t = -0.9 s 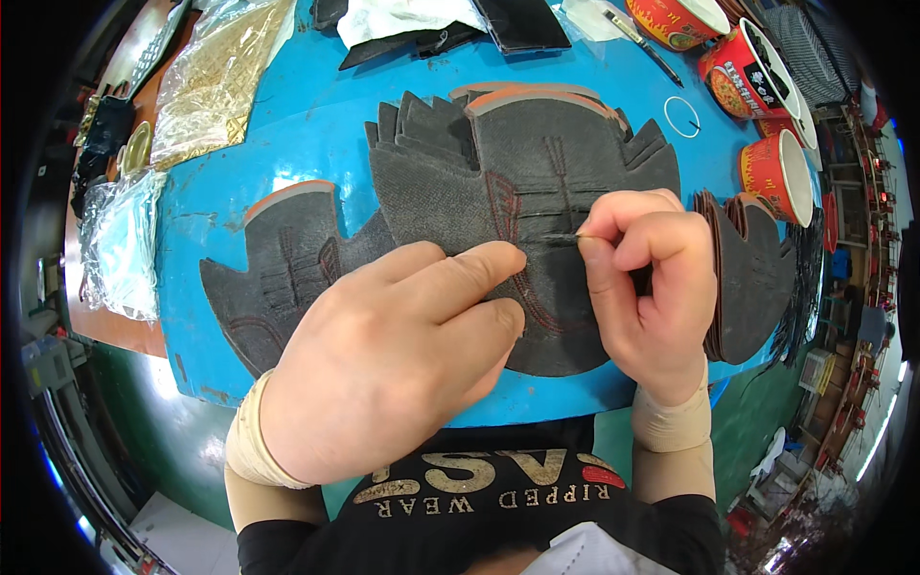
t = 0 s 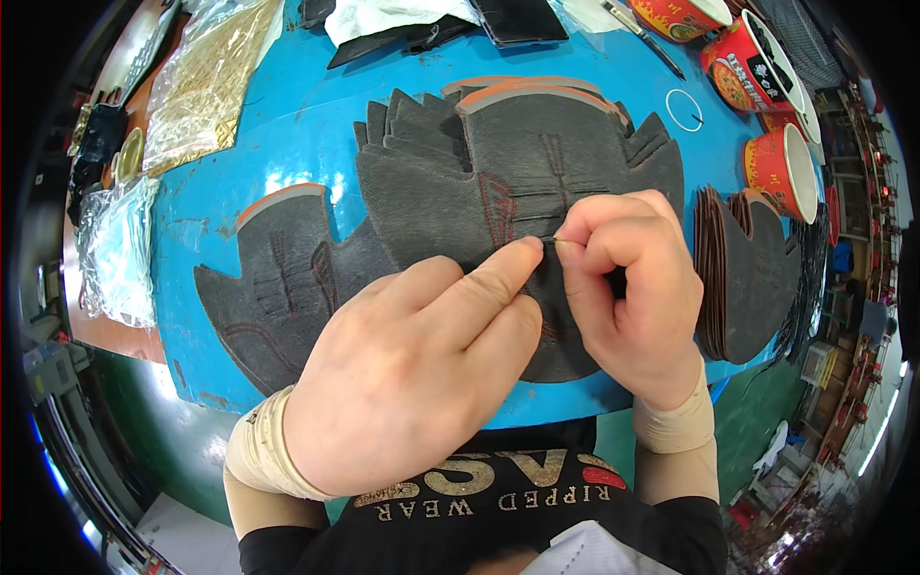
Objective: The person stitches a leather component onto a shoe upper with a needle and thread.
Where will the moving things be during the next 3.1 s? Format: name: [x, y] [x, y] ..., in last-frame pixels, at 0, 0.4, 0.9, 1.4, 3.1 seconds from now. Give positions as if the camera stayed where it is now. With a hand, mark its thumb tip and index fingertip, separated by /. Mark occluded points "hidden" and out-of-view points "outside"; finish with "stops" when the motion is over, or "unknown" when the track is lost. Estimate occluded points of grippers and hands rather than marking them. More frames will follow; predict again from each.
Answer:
thin black cord: [549, 240] [588, 234] [575, 242] stops
right hand: [565, 264]/[578, 256] [626, 268]/[656, 264] [586, 344]/[597, 334] [568, 347]/[588, 343] [563, 347]/[592, 352]

